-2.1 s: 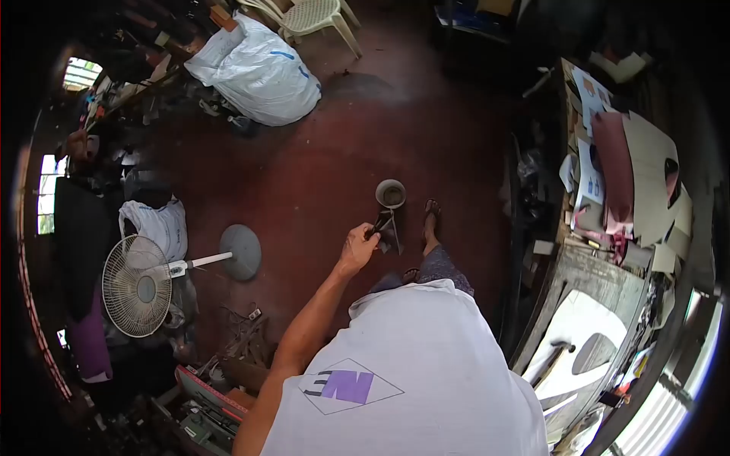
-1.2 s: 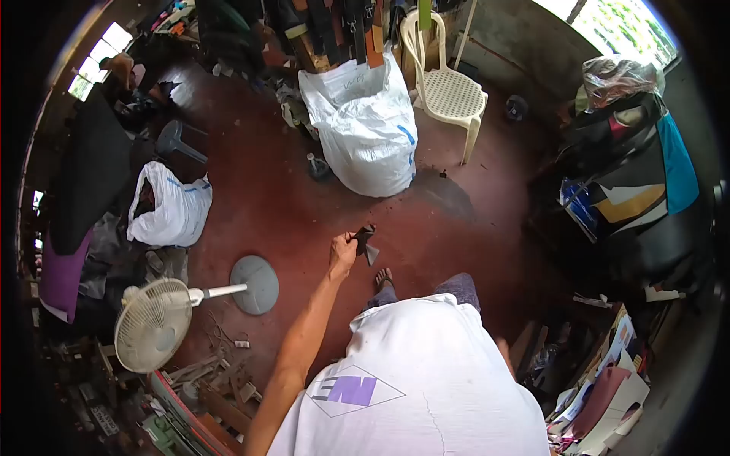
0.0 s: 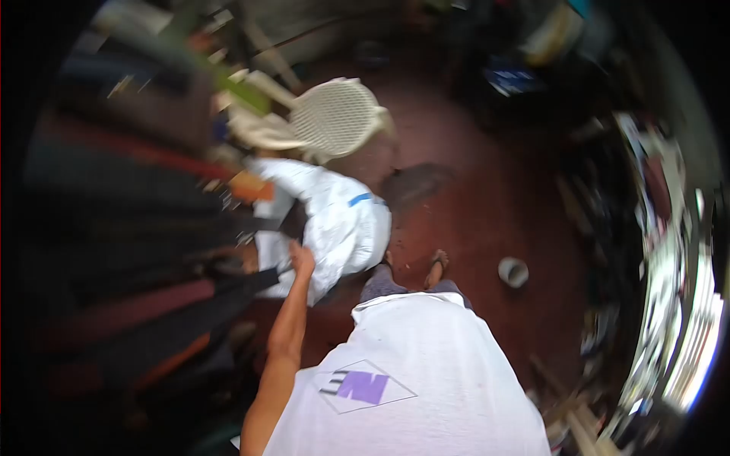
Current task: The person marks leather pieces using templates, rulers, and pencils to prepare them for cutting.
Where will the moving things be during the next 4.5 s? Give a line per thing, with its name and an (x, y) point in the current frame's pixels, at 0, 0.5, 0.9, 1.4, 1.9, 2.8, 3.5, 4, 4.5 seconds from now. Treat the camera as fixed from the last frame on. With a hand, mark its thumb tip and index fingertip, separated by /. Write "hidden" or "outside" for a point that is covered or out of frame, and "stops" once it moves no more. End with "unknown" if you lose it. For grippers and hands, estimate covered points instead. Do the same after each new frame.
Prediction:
left hand: (307, 246)/(292, 240) (439, 266)/(446, 252) (493, 328)/(496, 319) (531, 331)/(532, 324) (592, 336)/(591, 330) (647, 326)/(649, 325) (647, 324)/(650, 321) stops
right hand: (488, 362)/(487, 363) (443, 384)/(443, 381) (464, 399)/(463, 398) (494, 392)/(491, 390) (545, 398)/(542, 397) (633, 366)/(632, 365) (645, 342)/(647, 339) (644, 343)/(645, 340) (639, 364)/(640, 363)

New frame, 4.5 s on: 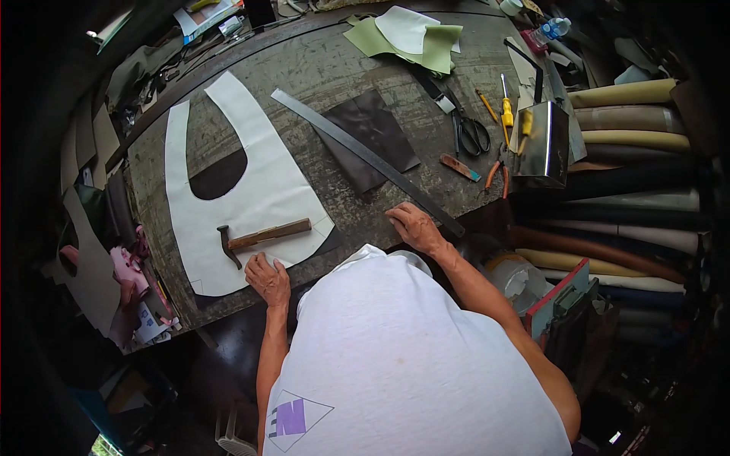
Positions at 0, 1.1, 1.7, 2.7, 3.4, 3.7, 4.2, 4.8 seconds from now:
brown leather-cutting knife with teal band: (460, 168) (456, 165) (459, 166) (487, 172) (488, 176) (491, 174) (419, 149) (235, 203)
right hand: (393, 221)/(390, 215) (464, 178)/(466, 166) (466, 175)/(469, 164) (479, 171)/(479, 165) (479, 176)/(484, 168) (479, 176)/(478, 171) (405, 150)/(403, 146) (222, 205)/(224, 200)

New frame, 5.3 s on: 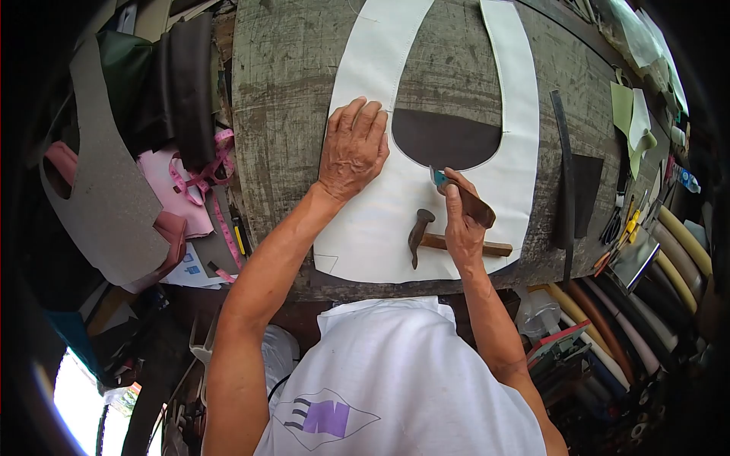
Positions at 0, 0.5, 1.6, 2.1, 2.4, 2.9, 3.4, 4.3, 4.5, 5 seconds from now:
brown leather-cutting knife with teal band: (464, 197) (423, 138) (421, 136) (420, 135) (423, 130) (423, 132) (420, 137) (427, 141) stops
left hand: (379, 136)/(384, 112) (379, 114)/(385, 106) (378, 122)/(384, 111) (385, 106)/(401, 94) (391, 108)/(406, 107) (393, 108)/(399, 108) (397, 109)/(400, 108) (382, 131)/(411, 105) (383, 146)/(401, 106) (388, 151)/(397, 110)
right hand: (451, 187)/(445, 173) (403, 126)/(404, 113) (401, 124)/(404, 113) (399, 122)/(402, 110) (400, 119)/(405, 114) (397, 119)/(400, 114) (395, 124)/(398, 119) (399, 130)/(400, 125) (398, 129)/(398, 126) (396, 135)/(397, 130)

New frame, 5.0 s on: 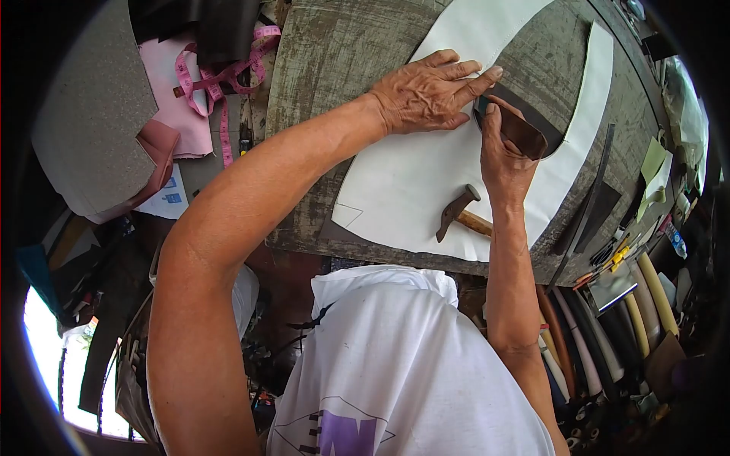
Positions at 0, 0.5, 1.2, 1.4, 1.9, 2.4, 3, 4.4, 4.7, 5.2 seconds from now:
brown leather-cutting knife with teal band: (516, 129) (515, 134) (519, 126) (516, 129) (517, 135) (519, 137) (521, 139) (527, 149) (530, 153) (534, 156)
left hand: (461, 115)/(492, 79) (460, 114)/(491, 80) (464, 119)/(489, 91) (466, 120)/(483, 88) (468, 121)/(482, 86) (468, 120)/(491, 90) (476, 133)/(479, 99) (486, 142)/(483, 107) stops
right hand: (492, 106)/(489, 99) (488, 114)/(486, 106) (491, 117)/(489, 110) (492, 122)/(489, 110) (490, 129)/(487, 118) (492, 133)/(489, 123) (495, 137)/(490, 124) (501, 152)/(495, 140) (505, 157)/(500, 146) (511, 160)/(504, 148)

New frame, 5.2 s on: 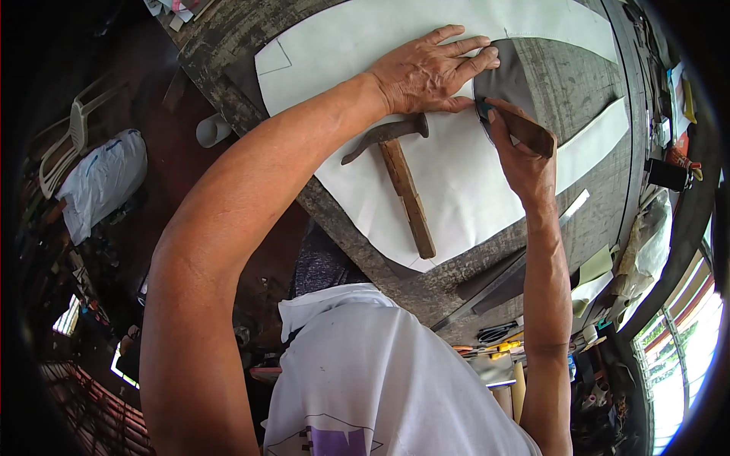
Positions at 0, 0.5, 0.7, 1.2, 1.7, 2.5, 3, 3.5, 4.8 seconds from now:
brown leather-cutting knife with teal band: (520, 127) (519, 125) (518, 126) (522, 139) (523, 139) (528, 155) (528, 149) (533, 159) (539, 165)
left hand: (471, 102)/(495, 63) (470, 115)/(485, 78) (472, 114)/(485, 76) (471, 114)/(484, 75) (476, 137)/(487, 95) (469, 129)/(482, 92) (483, 155)/(487, 114) (483, 157)/(484, 114) (501, 167)/(497, 124)
right hand: (493, 114)/(490, 103) (492, 113)/(488, 103) (494, 117)/(488, 106) (495, 129)/(492, 117) (496, 132)/(492, 118) (502, 148)/(499, 132) (503, 147)/(500, 132) (508, 157)/(503, 142) (515, 165)/(509, 148)

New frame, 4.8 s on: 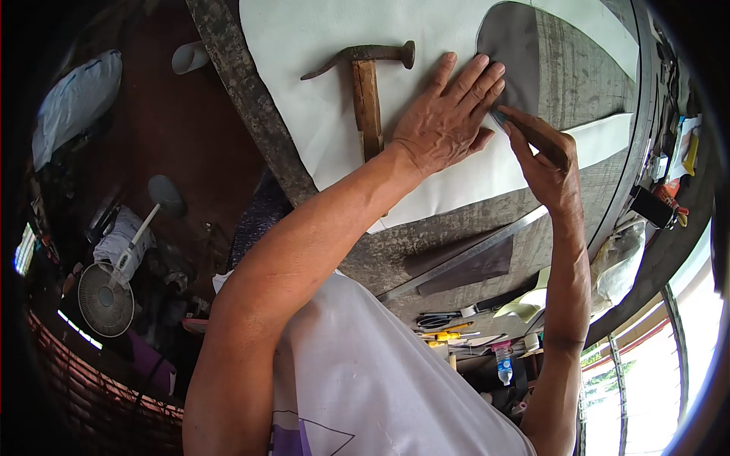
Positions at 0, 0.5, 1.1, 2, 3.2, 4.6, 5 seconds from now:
brown leather-cutting knife with teal band: (534, 138) (539, 149) (544, 141) (551, 156) (560, 154) stops
left hand: (488, 132)/(496, 85) (488, 133)/(495, 85) (499, 144)/(505, 103) (503, 145)/(502, 101) (501, 144)/(502, 101) (487, 151)/(509, 139) (492, 158)/(505, 136)
right hand: (507, 130)/(504, 111) (515, 138)/(509, 119) (517, 138)/(516, 122) (522, 148)/(518, 131) (534, 147)/(529, 133) (542, 146)/(536, 134) (540, 148)/(534, 135)

